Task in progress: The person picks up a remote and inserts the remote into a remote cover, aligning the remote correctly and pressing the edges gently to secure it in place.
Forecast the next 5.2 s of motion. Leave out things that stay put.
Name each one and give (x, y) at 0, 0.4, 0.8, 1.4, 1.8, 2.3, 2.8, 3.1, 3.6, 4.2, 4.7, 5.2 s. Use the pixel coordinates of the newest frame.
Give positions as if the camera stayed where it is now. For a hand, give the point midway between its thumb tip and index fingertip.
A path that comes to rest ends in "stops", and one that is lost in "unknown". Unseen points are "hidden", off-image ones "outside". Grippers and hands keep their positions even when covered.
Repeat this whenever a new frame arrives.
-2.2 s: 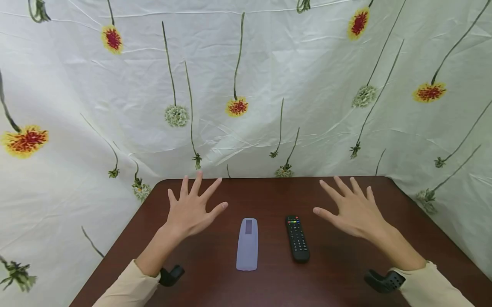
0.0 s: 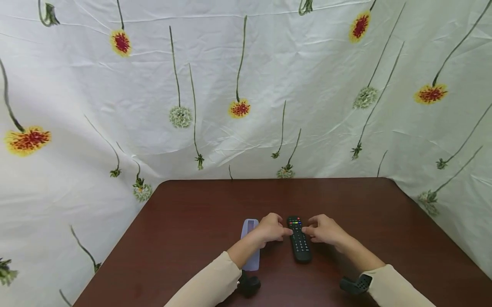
black remote control: (299, 239) (304, 243) (304, 240) (304, 231) (303, 221) (303, 204) (299, 200) (293, 196) (288, 191) (291, 183) (289, 186) (290, 189)
left hand: (278, 226) (287, 235) (287, 233) (287, 224) (286, 214) (286, 201) (282, 198) (276, 197) (271, 196) (267, 191) (268, 192) (270, 194)
right hand: (295, 226) (296, 235) (296, 232) (295, 223) (294, 213) (293, 201) (289, 197) (283, 196) (278, 195) (281, 187) (280, 188) (281, 191)

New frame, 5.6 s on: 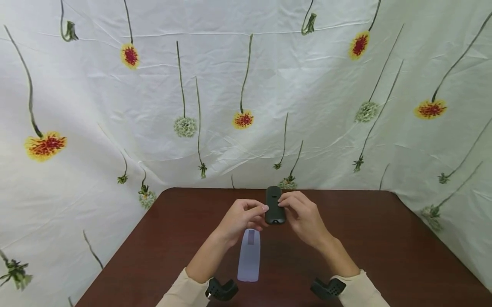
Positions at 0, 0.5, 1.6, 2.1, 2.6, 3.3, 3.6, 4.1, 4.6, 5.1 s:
black remote control: (275, 206) (276, 204) (275, 201) (279, 203) (279, 202) (269, 202) (269, 203) (264, 209) (264, 210) (262, 215)
left hand: (260, 210) (260, 210) (261, 212) (263, 214) (258, 209) (244, 206) (241, 210) (236, 224) (236, 234) (236, 233)
right hand: (272, 206) (272, 206) (270, 199) (268, 205) (268, 204) (259, 205) (258, 205) (254, 210) (254, 211) (251, 215)

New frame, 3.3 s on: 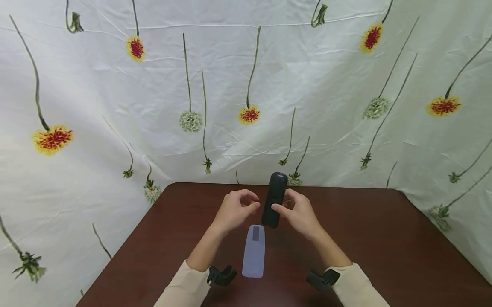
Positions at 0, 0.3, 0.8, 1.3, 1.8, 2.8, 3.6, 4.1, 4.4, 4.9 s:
black remote control: (274, 200) (274, 200) (269, 206) (269, 207) (267, 211) (267, 215) (267, 219) (268, 216) stops
left hand: (249, 203) (247, 206) (241, 220) (241, 230) (241, 229) (240, 228) (240, 230) (241, 230) (242, 228) (245, 223)
right hand: (264, 202) (264, 202) (259, 207) (259, 208) (256, 211) (254, 213) (253, 218) (255, 215) (256, 213) (257, 210)

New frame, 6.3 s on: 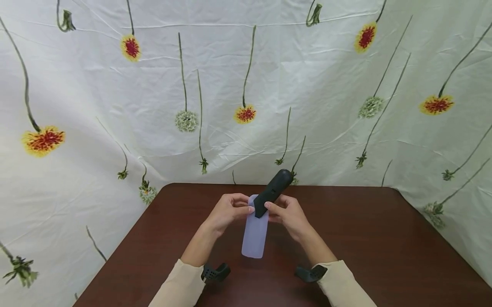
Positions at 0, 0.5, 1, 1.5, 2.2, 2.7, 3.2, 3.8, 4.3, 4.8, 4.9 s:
black remote control: (272, 194) (275, 187) (275, 186) (274, 189) (269, 178) (269, 175) (268, 174) stops
translucent lavender remote cover: (255, 227) (257, 221) (257, 221) (259, 223) (256, 214) (253, 213) (255, 213) (254, 210) (255, 211) stops
left hand: (244, 206) (246, 200) (247, 199) (248, 201) (243, 192) stops

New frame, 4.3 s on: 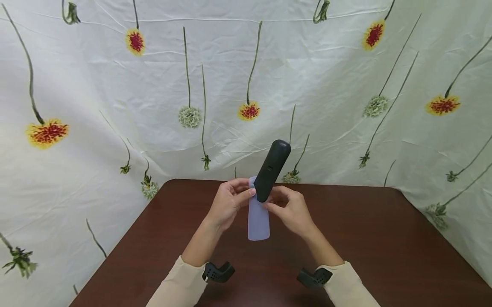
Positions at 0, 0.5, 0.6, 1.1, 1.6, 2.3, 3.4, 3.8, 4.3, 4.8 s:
black remote control: (271, 171) (268, 170) (268, 170) (272, 171) (278, 174) (277, 178) (268, 183) (263, 177) stops
translucent lavender remote cover: (258, 209) (259, 209) (260, 210) (263, 210) (268, 213) (267, 216) (261, 217) (261, 211) (258, 211) (267, 210)
right hand: (254, 198) (258, 199) (260, 198) (260, 193) (268, 182) (267, 180) (259, 187) (261, 190) (260, 197) (265, 187)

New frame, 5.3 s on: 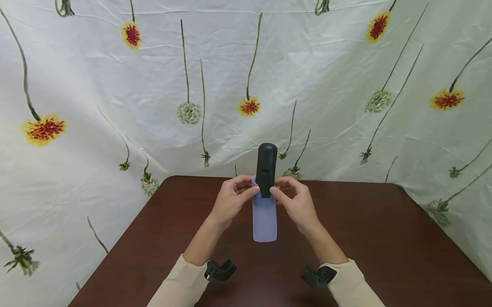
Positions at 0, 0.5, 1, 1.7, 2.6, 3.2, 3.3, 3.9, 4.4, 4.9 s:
black remote control: (265, 174) (270, 177) (272, 179) (267, 182) (267, 181) (274, 186) (271, 187) (269, 186) stops

